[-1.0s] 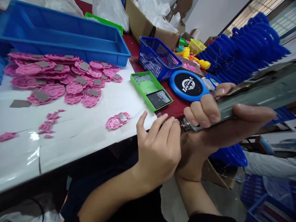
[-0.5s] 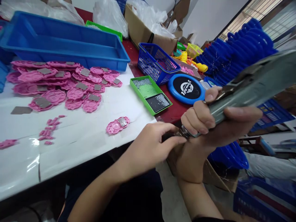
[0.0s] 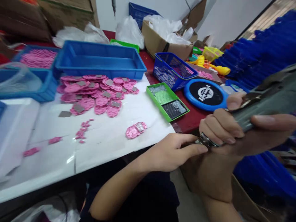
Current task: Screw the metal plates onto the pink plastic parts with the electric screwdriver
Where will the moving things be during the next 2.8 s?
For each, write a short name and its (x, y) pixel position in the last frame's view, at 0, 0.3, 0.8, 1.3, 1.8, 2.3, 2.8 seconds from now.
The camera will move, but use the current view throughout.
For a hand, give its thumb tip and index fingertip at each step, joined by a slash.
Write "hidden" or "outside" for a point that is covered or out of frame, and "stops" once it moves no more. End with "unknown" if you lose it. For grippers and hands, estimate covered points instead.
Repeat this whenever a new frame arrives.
grey electric screwdriver: (264, 106) (249, 114) (273, 97) (281, 91) (269, 96) (275, 104) (249, 107)
left hand: (207, 146)/(209, 152) (195, 138)/(195, 125) (195, 134)/(197, 130) (210, 133)/(205, 135) (216, 140)/(215, 145) (200, 132)/(208, 126) (202, 136)/(203, 133)
right hand: (262, 118)/(238, 109) (257, 109)/(241, 103) (257, 105)/(245, 101) (277, 98)/(254, 95) (266, 106)/(248, 99) (263, 110)/(250, 101) (242, 108)/(229, 102)

